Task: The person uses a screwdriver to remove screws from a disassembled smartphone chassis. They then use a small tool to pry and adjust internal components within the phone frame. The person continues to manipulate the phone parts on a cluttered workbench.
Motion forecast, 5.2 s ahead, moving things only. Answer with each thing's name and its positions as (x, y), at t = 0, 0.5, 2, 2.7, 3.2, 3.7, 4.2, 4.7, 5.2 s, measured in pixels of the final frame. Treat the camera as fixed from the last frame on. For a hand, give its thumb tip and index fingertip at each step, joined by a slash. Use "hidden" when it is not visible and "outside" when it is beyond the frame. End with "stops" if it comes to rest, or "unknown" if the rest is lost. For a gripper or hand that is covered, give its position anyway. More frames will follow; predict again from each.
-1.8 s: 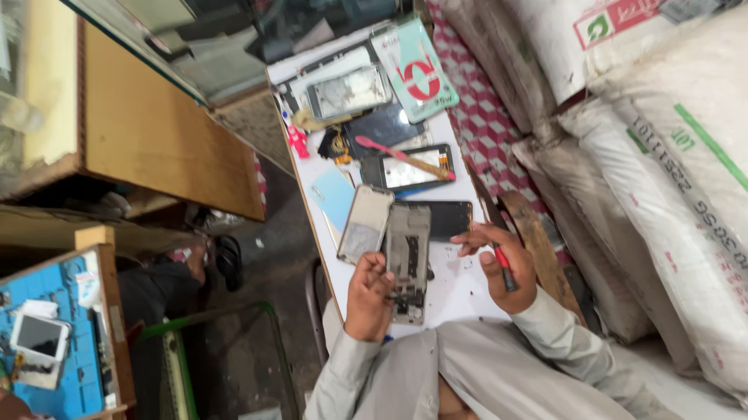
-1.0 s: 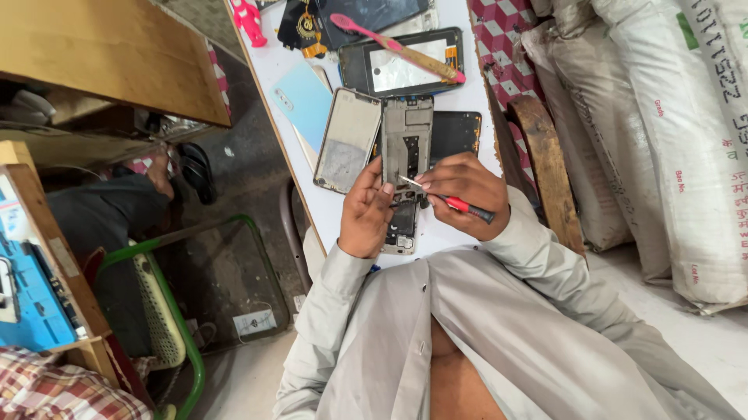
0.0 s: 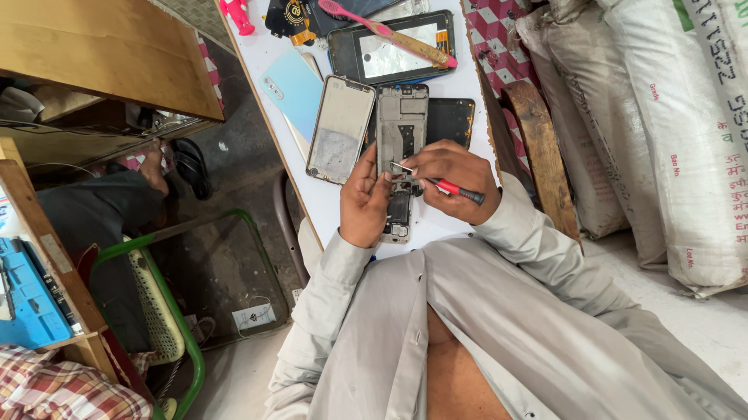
red and black screwdriver: (446, 187) (438, 186) (445, 195) (440, 199) (437, 203) (436, 202) (442, 190) (441, 207) (448, 198)
right hand: (422, 180)/(419, 171) (416, 182)/(410, 175) (421, 188)/(414, 180) (414, 190)/(410, 184) (416, 193)/(412, 188) (415, 193)/(409, 187) (419, 183)/(411, 173) (415, 200)/(412, 190) (417, 188)/(411, 178)

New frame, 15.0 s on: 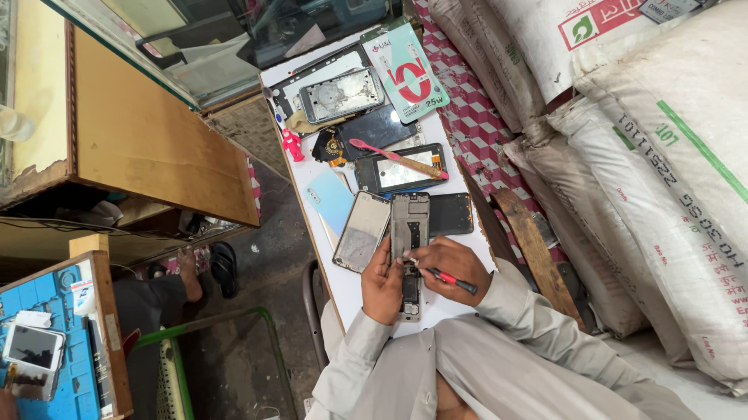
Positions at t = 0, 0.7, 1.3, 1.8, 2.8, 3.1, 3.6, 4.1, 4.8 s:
right hand: (424, 274)/(420, 264) (426, 271)/(421, 262) (422, 267)/(417, 260) (415, 268)/(412, 261) (412, 264)/(409, 257) (419, 263)/(416, 255) (420, 259)/(419, 252) (414, 260)/(411, 253) (415, 265)/(409, 258)

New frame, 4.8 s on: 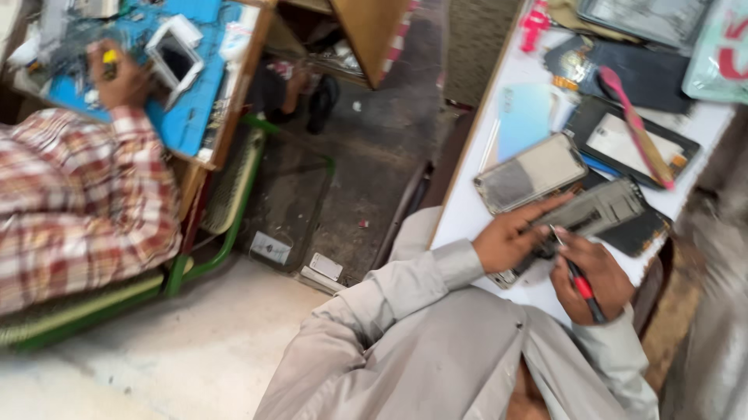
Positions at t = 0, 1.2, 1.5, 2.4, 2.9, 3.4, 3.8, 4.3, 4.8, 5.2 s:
left hand: (547, 230)/(567, 194) (538, 229)/(548, 200) (538, 228)/(550, 200) (536, 227)/(545, 199) stops

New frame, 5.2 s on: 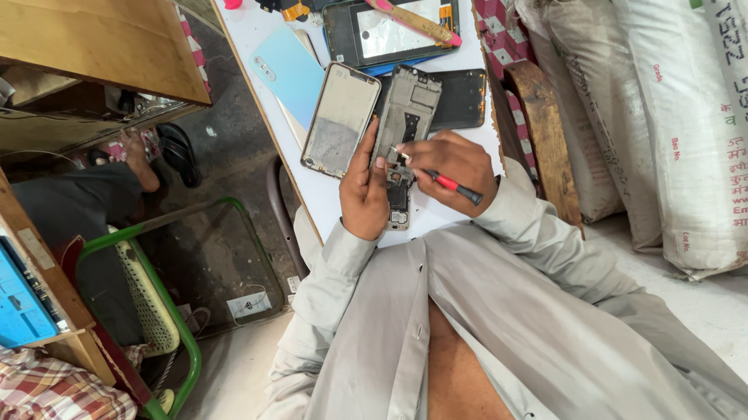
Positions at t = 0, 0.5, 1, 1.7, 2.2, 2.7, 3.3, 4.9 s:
left hand: (381, 158)/(373, 125) (381, 158)/(374, 123) (381, 159)/(375, 123) (382, 159)/(374, 125) (381, 159)/(375, 126) (380, 159)/(374, 124) (378, 160)/(373, 124) (390, 167)/(383, 143)

